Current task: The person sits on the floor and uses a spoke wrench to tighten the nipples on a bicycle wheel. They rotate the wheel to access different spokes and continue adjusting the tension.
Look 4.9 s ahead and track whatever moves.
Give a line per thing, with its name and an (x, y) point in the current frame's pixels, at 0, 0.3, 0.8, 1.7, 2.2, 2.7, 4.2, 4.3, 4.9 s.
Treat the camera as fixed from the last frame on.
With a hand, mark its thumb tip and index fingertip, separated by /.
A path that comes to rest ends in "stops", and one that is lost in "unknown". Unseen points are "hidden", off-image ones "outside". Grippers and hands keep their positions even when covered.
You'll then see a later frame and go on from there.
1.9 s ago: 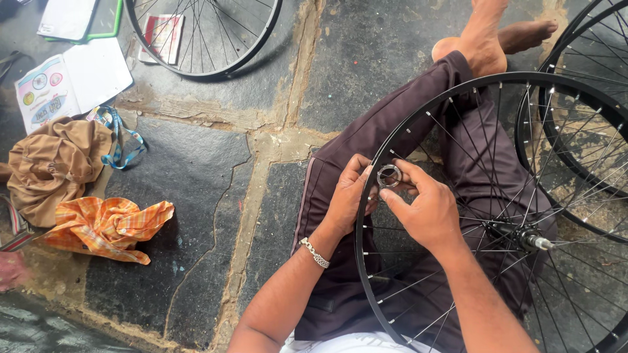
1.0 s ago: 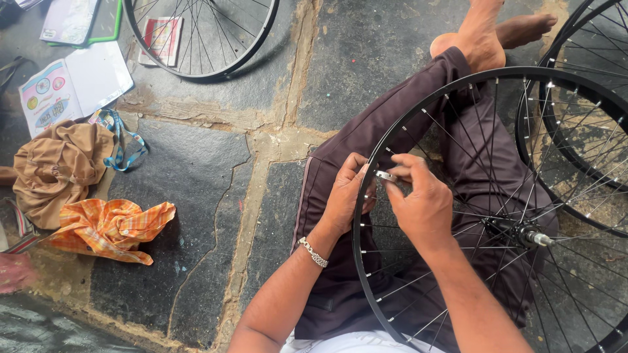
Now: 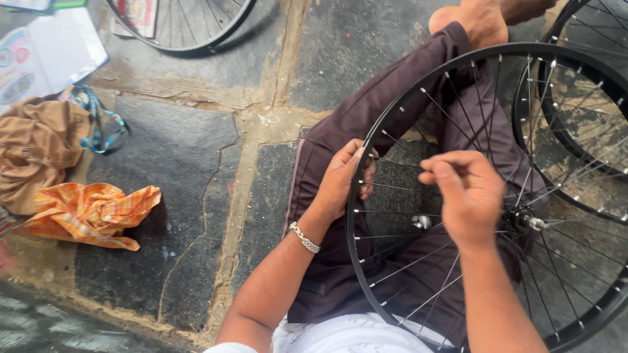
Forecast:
black spoked bicycle wheel: (505, 211) (503, 204) (510, 206) (466, 188) (477, 204) (472, 201) (491, 210) stops
round silver spoke wrench: (421, 223) (421, 223) (421, 223) outside (578, 249) (459, 198) (380, 194) (372, 168) (341, 155)
left hand: (364, 148)/(371, 157) (362, 150)/(371, 157) (352, 144)/(359, 156) (335, 117)/(350, 121) (354, 124)/(375, 123) (353, 127)/(371, 133) (360, 140)/(381, 127) (360, 144)/(380, 133) (362, 140)/(372, 151)
right hand: (441, 164)/(440, 161) (552, 233)/(549, 233) (535, 304)/(539, 307) outside (600, 256)/(563, 244) (525, 218)/(495, 211) (426, 186)/(423, 186) (400, 168)/(407, 159) (384, 147)/(387, 133)

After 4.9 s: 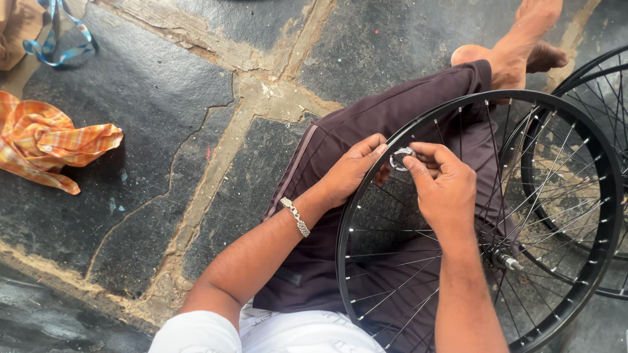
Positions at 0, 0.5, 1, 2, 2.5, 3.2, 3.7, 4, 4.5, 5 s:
right hand: (408, 159)/(412, 146) (404, 157)/(405, 154) (403, 163)/(407, 158) (400, 173)/(412, 163) (406, 181)/(407, 168) (406, 184)/(409, 173) (403, 185)/(408, 160) (405, 172)/(404, 164) (408, 168)/(398, 166) (404, 166)/(405, 165)

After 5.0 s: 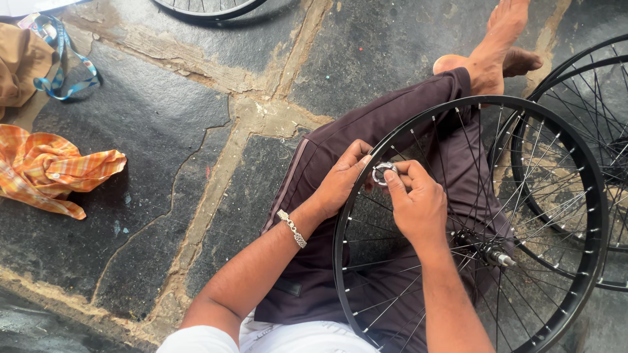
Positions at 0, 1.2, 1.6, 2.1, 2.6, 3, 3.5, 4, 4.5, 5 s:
right hand: (388, 172)/(390, 171) (381, 180)/(393, 175) (382, 184)/(393, 172) (384, 182)/(396, 173) (380, 188)/(389, 179) (383, 178)/(390, 180) (377, 189)/(389, 184) (380, 184)/(388, 178) (380, 182)/(391, 176) (382, 183)/(394, 173)

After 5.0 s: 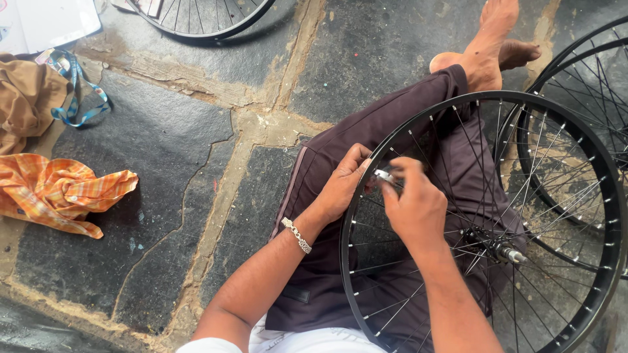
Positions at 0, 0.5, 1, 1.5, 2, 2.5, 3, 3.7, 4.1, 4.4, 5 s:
round silver spoke wrench: (386, 176) (385, 177) (387, 177) (384, 176) (383, 177) (387, 177) (388, 175) (412, 163) (382, 179) (380, 179) (380, 189)
left hand: (370, 159)/(375, 164) (369, 159)/(375, 165) (370, 160)/(375, 166) (371, 160)/(375, 164) (371, 159)/(376, 165) (372, 160)/(378, 164) (358, 188)/(371, 173) (367, 171)/(380, 158) stops
right hand: (384, 182)/(396, 171) (377, 187)/(382, 178) (382, 179)/(395, 177) (376, 188)/(388, 178) (385, 182)/(393, 178) (375, 180)/(394, 169) (388, 165)/(396, 167) (414, 160)/(419, 160) (383, 181)/(390, 180) (380, 183)/(387, 181) (380, 196)/(384, 186)

